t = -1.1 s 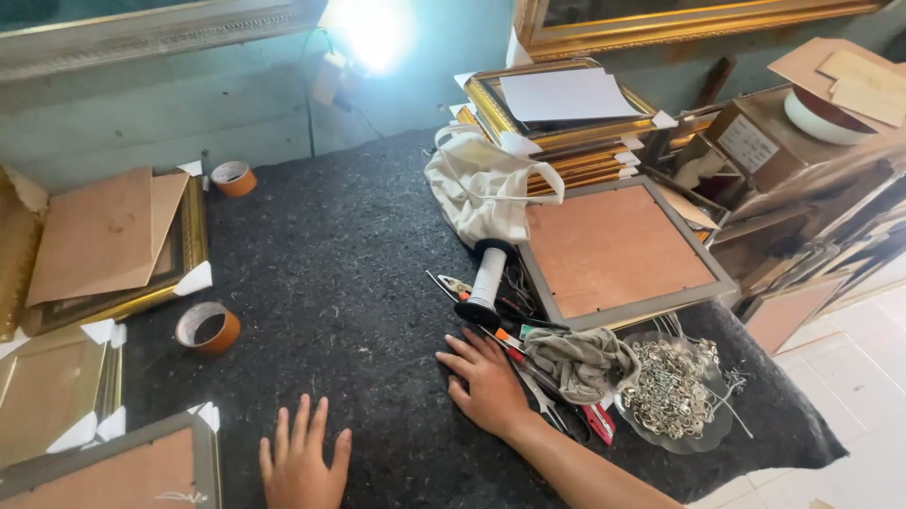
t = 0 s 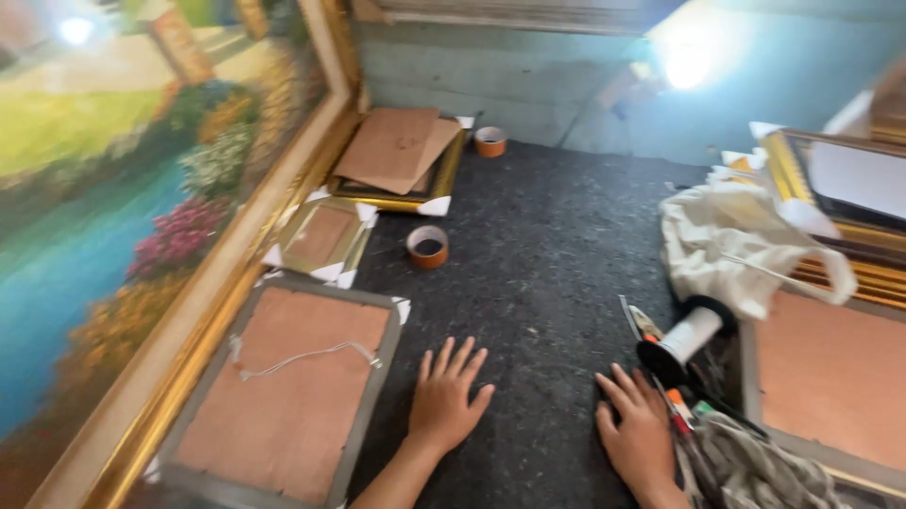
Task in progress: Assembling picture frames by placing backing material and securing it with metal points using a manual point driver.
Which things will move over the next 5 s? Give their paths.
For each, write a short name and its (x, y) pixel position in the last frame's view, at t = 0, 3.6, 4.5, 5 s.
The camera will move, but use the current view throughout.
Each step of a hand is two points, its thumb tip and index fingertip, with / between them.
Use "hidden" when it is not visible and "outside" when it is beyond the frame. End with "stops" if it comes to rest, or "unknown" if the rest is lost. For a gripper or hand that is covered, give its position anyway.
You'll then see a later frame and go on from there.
gold picture frame with grey back and plywood backing: (841, 376) outside (506, 347) (521, 351)
left hand: (492, 385)/(486, 350) (539, 348)/(532, 345) (407, 386)/(428, 368) (440, 377)/(431, 367)
right hand: (602, 405)/(599, 377) outside (613, 433)/(599, 428) (625, 430)/(619, 419)

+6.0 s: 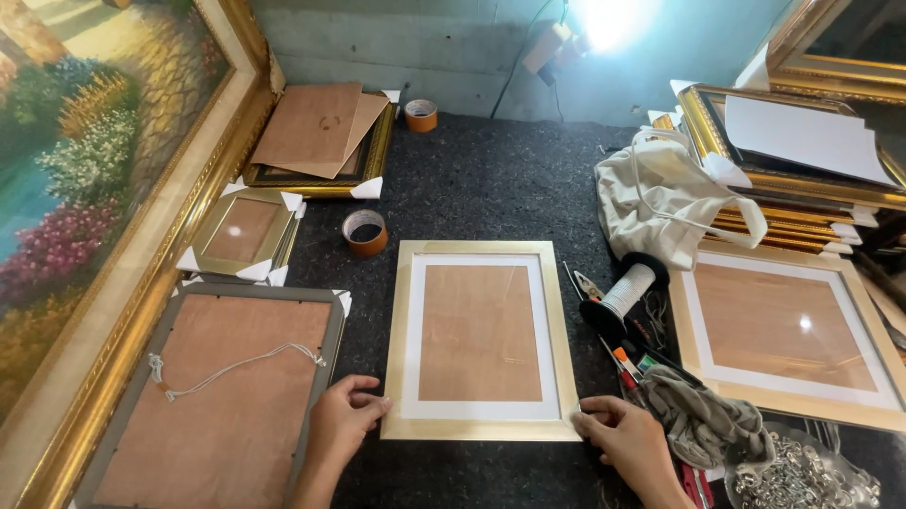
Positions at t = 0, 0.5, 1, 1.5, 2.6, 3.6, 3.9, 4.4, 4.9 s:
gold picture frame with grey back and plywood backing: (478, 334) (479, 334) (481, 342) (502, 356) (461, 372) (484, 354) (485, 344) stops
left hand: (388, 401)/(380, 387) (386, 423)/(385, 393) (388, 356)/(390, 354) (379, 380)/(382, 360) (338, 308)/(365, 278) (406, 371)/(403, 336) (398, 370)/(408, 344) (409, 382)/(408, 349) (687, 463)/(692, 455)
right hand: (575, 414)/(577, 411) (573, 409)/(574, 405) (576, 371)/(573, 368) (594, 369)/(577, 358) (604, 352)/(612, 337) (573, 388)/(575, 357) (570, 391)/(569, 364) (611, 470)/(597, 452) outside

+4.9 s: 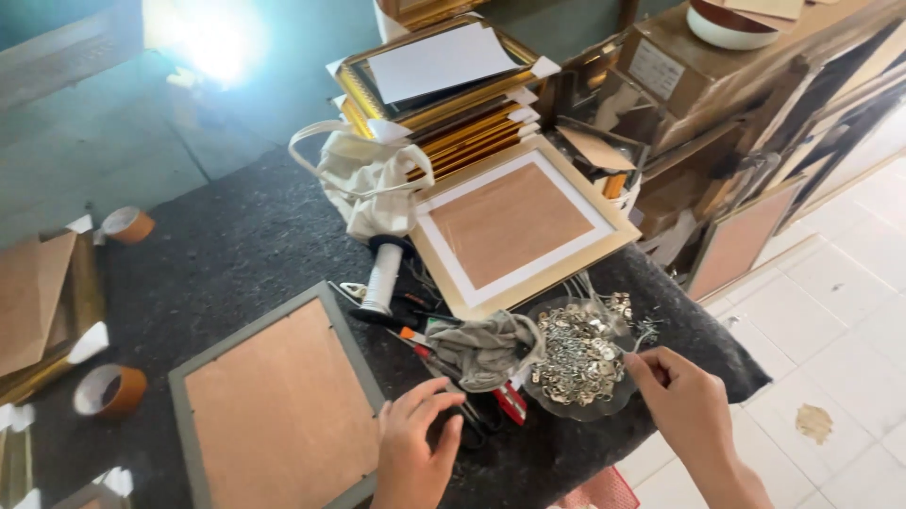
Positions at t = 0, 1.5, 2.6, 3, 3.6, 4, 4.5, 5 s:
small metal ring hanger: hidden (565, 361) (550, 369) (548, 363) stops
left hand: (456, 413)/(463, 400) (565, 371)/(568, 368) (549, 373)/(553, 373) (548, 370)/(550, 371) (548, 366)/(549, 368) (547, 365)/(548, 367) (544, 366)/(546, 366) (541, 366)/(542, 362)
right hand: (627, 360)/(628, 380) (570, 367)/(563, 349) (579, 339)/(575, 337) (566, 344)/(563, 335) (571, 343)/(567, 336) (560, 334)/(559, 333) (559, 340)/(560, 345) (557, 341)/(554, 341)

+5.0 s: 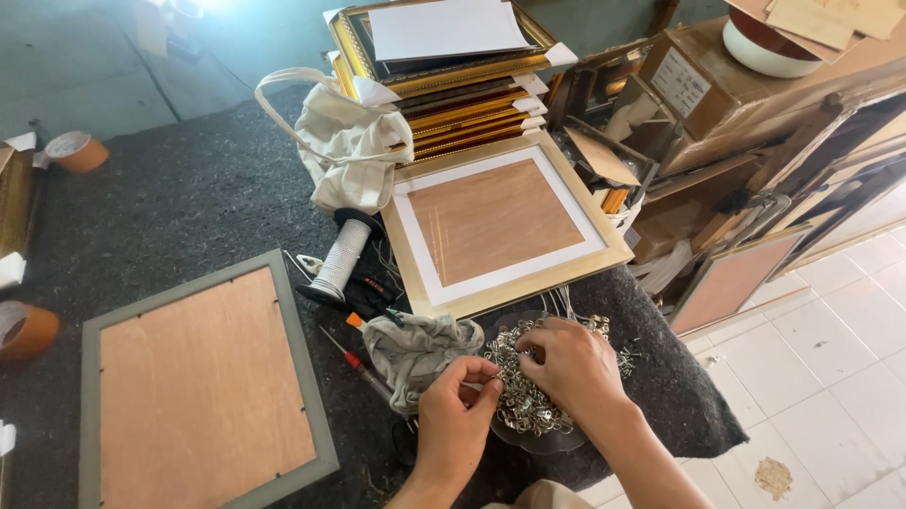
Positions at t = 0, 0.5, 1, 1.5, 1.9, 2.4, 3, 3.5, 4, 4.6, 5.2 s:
screwdriver with red and clear handle: (361, 368) (361, 368) (361, 368) (361, 368) (361, 368) (361, 368) (361, 368) (355, 387) (328, 420) (316, 420) (294, 382)
small metal ring hanger: (501, 376) (499, 376) (497, 373) (496, 375) (504, 378) (451, 415) (273, 441) (265, 389) (274, 385) (274, 383) (283, 388)
small screw: hidden hidden (535, 360) (500, 373) (508, 376) (452, 413) hidden hidden hidden (277, 382) (286, 386)
left hand: (499, 382)/(501, 377) (498, 382)/(500, 375) (495, 379)/(499, 373) (496, 379)/(501, 376) (501, 384)/(509, 381) (448, 422)/(450, 420) (267, 449)/(282, 432) (262, 394)/(269, 390) (265, 388)/(278, 383) (267, 386)/(278, 382) (277, 386)/(288, 387)
right hand: (524, 355)/(521, 354) (520, 359)/(523, 365) (539, 365)/(530, 360) (504, 379)/(499, 381) (505, 381)/(505, 373) (455, 419)/(454, 413) (374, 425)/(379, 403) (355, 414)/(366, 382) (321, 441)/(323, 401) (311, 444)/(310, 406) (285, 390)/(290, 361)

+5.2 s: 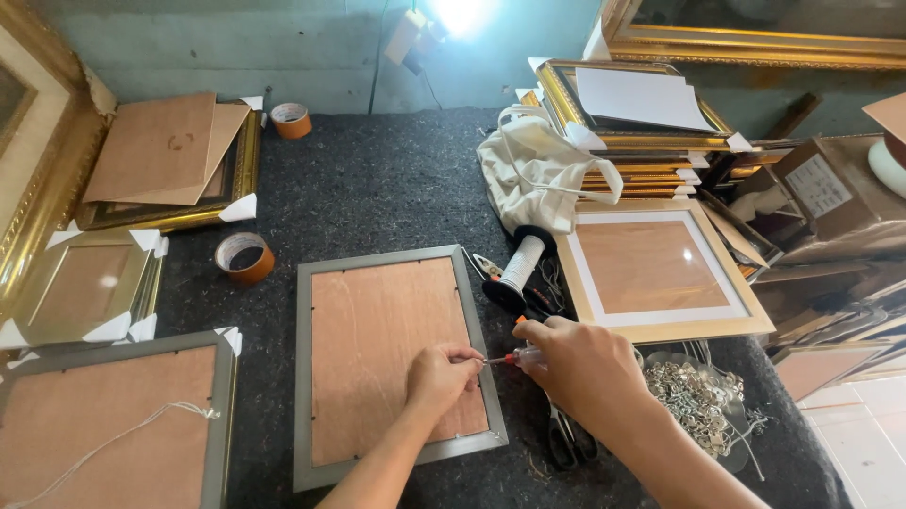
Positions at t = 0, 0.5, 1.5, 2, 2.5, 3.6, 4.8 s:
screwdriver with red and clear handle: (521, 359) (507, 345) (500, 348) (496, 344) (510, 337) (503, 344) (497, 349)
right hand: (522, 363)/(526, 342) (520, 340)/(508, 341) (481, 323)/(530, 330) (493, 335)/(505, 336) (537, 325)/(499, 326) (502, 321)/(527, 345) (485, 331)/(529, 339)

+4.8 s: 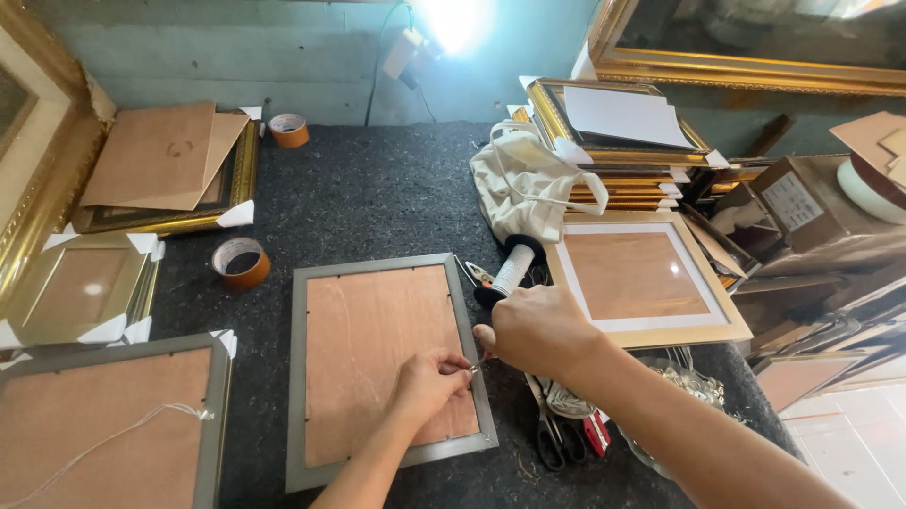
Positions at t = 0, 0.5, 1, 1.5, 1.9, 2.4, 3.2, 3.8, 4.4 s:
right hand: (477, 334)/(519, 342) (515, 324)/(505, 344) (493, 316)/(519, 335) (505, 338)/(512, 344) (498, 320)/(526, 323) (524, 330)/(501, 348) (500, 327)/(491, 329) (489, 325)/(510, 332) (523, 331)/(504, 341)

